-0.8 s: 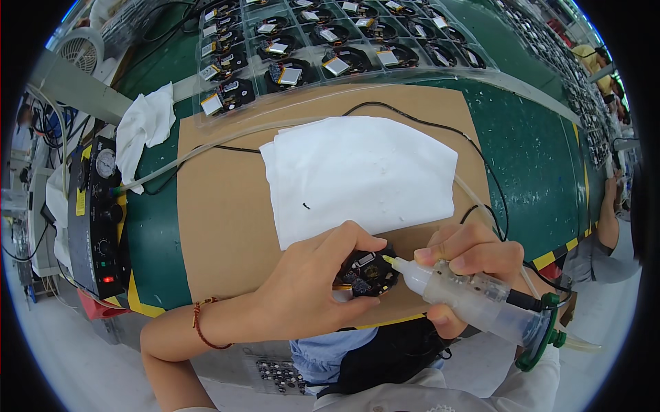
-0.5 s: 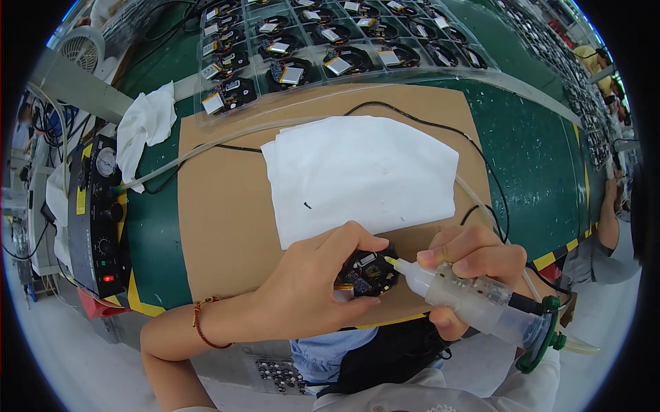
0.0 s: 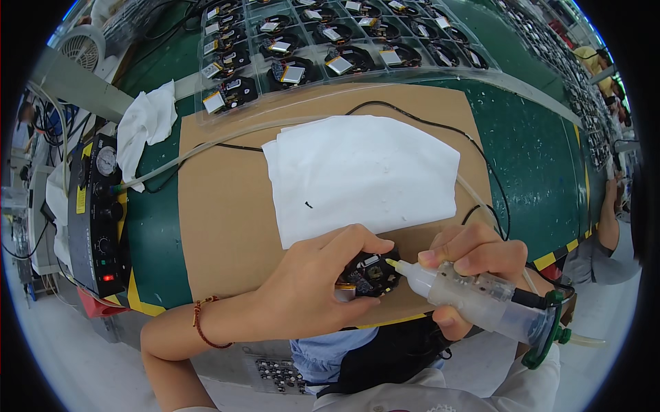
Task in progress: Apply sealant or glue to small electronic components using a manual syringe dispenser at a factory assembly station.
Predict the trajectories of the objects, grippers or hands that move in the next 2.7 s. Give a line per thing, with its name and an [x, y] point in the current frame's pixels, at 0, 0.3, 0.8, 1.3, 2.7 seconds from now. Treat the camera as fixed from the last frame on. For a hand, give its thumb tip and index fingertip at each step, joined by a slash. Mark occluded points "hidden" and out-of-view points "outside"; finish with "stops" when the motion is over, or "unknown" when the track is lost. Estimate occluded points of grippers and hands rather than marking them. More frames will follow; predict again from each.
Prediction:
right hand: [422, 328]/[466, 266] [421, 329]/[463, 267] [420, 331]/[461, 271] [421, 333]/[449, 269] [424, 332]/[468, 269]

